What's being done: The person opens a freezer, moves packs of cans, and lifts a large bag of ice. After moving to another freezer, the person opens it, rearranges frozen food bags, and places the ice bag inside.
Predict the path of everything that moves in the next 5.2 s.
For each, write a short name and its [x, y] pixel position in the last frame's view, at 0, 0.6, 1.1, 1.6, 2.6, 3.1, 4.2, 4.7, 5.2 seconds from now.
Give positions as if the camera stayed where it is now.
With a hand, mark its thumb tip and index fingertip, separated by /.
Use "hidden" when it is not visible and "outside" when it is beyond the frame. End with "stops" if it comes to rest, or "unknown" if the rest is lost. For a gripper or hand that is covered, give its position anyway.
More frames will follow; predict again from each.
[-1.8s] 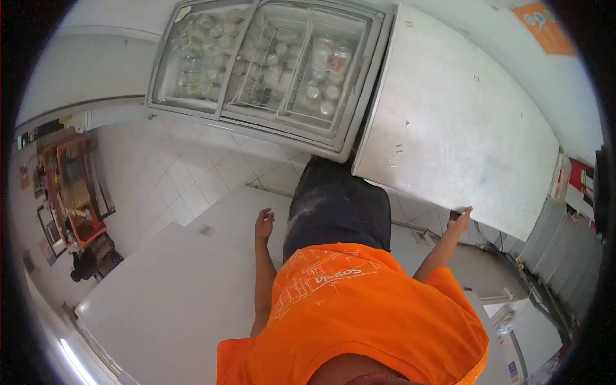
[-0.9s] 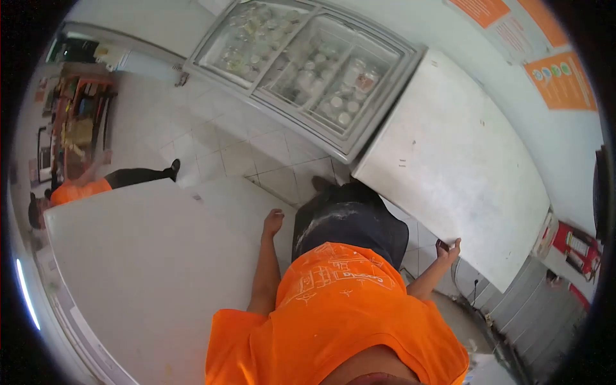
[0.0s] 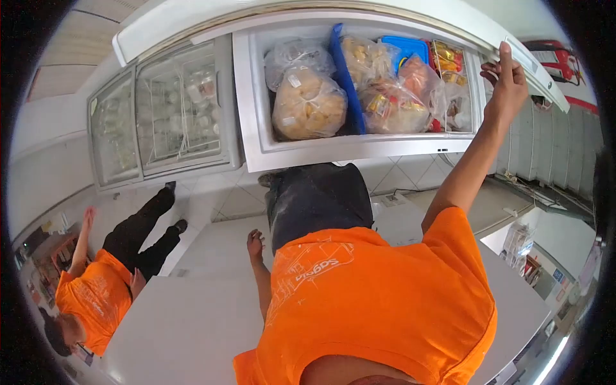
white chest freezer lid: [371, 12] [346, 12] [350, 9] [348, 27] [342, 67] [303, 57] stops
shrink-wrapped six-pack of cans: hidden hidden hidden hidden hidden hidden [164, 92] [199, 65] [185, 71]
left hand: [258, 229]/[256, 225] [252, 213]/[250, 210] [258, 208]/[256, 207] [251, 212]/[247, 211] [178, 198]/[174, 196] [131, 177]/[132, 188] [130, 180]/[132, 191] [108, 164]/[106, 176] [128, 181]/[129, 191]
right hand: [504, 45]/[503, 64] [499, 64]/[488, 72] [501, 56]/[492, 66] [489, 81]/[480, 83] [401, 131]/[393, 139] [258, 92]/[277, 78] [143, 119]/[134, 91] [163, 90]/[173, 59] [152, 91]/[153, 72]

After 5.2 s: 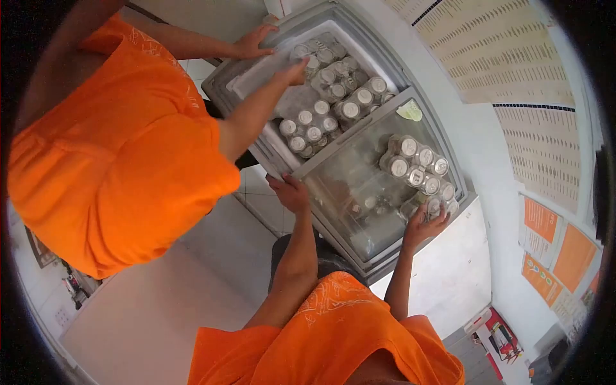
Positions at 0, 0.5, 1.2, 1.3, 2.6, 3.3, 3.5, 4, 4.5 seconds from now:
shrink-wrapped six-pack of cans: [430, 199] [433, 214] stops
shrink-wrapped six-pack of cans: [414, 162] [424, 164] [408, 180] [414, 186] stops
left hand: [285, 171]/[266, 171] [286, 170]/[267, 172] [285, 172]/[266, 174] [285, 170]/[266, 173] [285, 170]/[266, 172] [284, 171]/[266, 174] [282, 171]/[265, 173] [362, 166]/[421, 164] [284, 171]/[267, 171]
right hand: [423, 202]/[444, 202] [401, 135]/[413, 129] [393, 202]/[396, 196] [414, 226]/[420, 222] [422, 260]/[430, 263] stops

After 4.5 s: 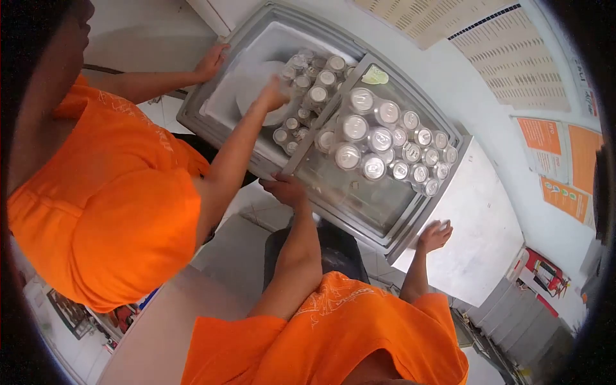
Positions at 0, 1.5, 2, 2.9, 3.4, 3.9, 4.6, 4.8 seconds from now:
left hand: [274, 171]/[259, 177] [274, 170]/[259, 179] [274, 170]/[259, 177] [279, 174]/[258, 171] [281, 126]/[284, 126] [258, 114]/[265, 123] [184, 142]/[188, 137] [161, 135]/[169, 127]
right hand: [440, 219]/[450, 219] [440, 218]/[451, 218] [440, 218]/[450, 218] [440, 217]/[449, 217] [374, 217]/[375, 211] [293, 107]/[289, 107] [302, 102]/[294, 104] [281, 55]/[262, 58]

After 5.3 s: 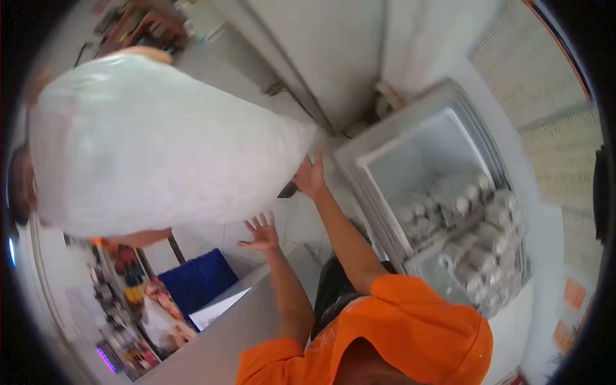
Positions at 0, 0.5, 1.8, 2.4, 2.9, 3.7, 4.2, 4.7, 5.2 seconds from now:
stacked pair of can six-packs: [472, 265] [472, 265] [472, 265] [472, 265] [472, 265] [482, 261] [484, 256] [484, 256] [475, 270]
left hand: [236, 238]/[244, 211] [260, 226]/[269, 228] [228, 264]/[231, 262] [269, 228]/[272, 226] [325, 226]/[326, 226] [490, 257]/[481, 233] [501, 236]/[493, 238] [494, 228]/[485, 235] [491, 235]/[481, 247]
right hand: [319, 140]/[291, 139] [280, 153]/[284, 159] [202, 225]/[209, 224] [201, 216]/[206, 215] [234, 219]/[239, 216] [495, 294]/[491, 290] [489, 287]/[480, 276] [502, 279]/[491, 256] [487, 285]/[477, 264]

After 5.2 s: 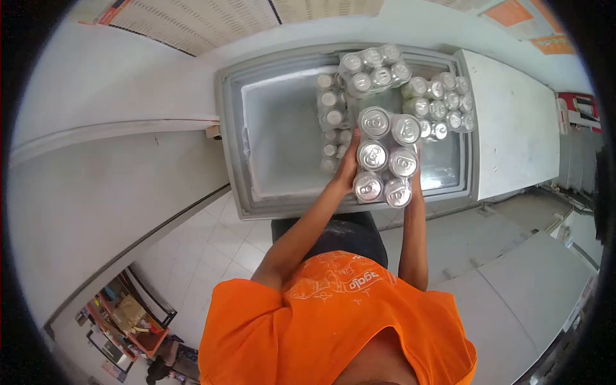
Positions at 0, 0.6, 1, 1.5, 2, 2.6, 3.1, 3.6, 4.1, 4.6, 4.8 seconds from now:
stacked pair of can six-packs: [387, 157] [278, 127] [286, 120] [288, 117] [288, 112] [293, 111] [293, 111] [293, 111] hidden hidden hidden
shrink-wrapped six-pack of cans: [373, 70] [373, 70] [373, 70] [373, 70] [373, 70] [373, 70] [373, 70] [353, 72] [275, 105] [292, 125] [294, 117]
left hand: [355, 128]/[373, 131] [260, 118]/[272, 118] [270, 128]/[278, 127] [271, 138]/[279, 137] [273, 140]/[281, 139] [285, 124]/[291, 123] [272, 100]/[278, 97] [341, 71]/[336, 70] [264, 118]/[268, 113] [285, 123]/[292, 126] [292, 125]/[292, 123]
right hand: [418, 143]/[392, 139] [303, 119]/[300, 125] [306, 123]/[306, 129] [306, 131]/[305, 137] [296, 131]/[294, 135] [296, 129]/[294, 133] [271, 111]/[277, 108] [368, 66]/[388, 73] [355, 100]/[356, 91] [340, 156]/[339, 157] [347, 162]/[346, 162]

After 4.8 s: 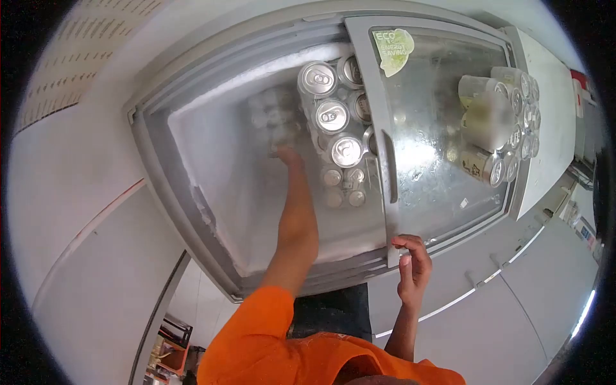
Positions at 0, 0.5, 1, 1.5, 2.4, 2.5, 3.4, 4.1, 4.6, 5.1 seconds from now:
sliding glass freezer lid with green sticker: [438, 135] [438, 135] [438, 135] [438, 135] [438, 135] [438, 135] [438, 135] [412, 198] [329, 326] outside
shrink-wrapped six-pack of cans: [522, 114] [522, 114] [521, 117] [499, 173] [373, 264] [361, 267] [275, 121] [255, 168] hidden hidden
shrink-wrapped six-pack of cans: [489, 130] [489, 130] [489, 127] [460, 176] [268, 147] [272, 128] hidden hidden hidden hidden
shrink-wrapped six-pack of cans: [274, 120] [308, 117] [308, 117] [308, 117] hidden hidden hidden hidden hidden hidden
left hand: [275, 137]/[274, 130] [242, 109]/[230, 99] [503, 143]/[472, 89] [471, 178]/[443, 120] [242, 143]/[231, 135] [247, 123]/[242, 118] [254, 127]/[249, 119] [212, 316]/[202, 285] [188, 369]/[166, 351] [298, 369]/[308, 363]
right hand: [403, 252]/[396, 240] [547, 189]/[548, 178] [538, 137]/[531, 131] [502, 198]/[503, 175] [394, 302]/[407, 245] [383, 303]/[395, 246] [321, 231]/[326, 198] [281, 208]/[309, 184] [177, 261]/[193, 238] [304, 347]/[310, 343]

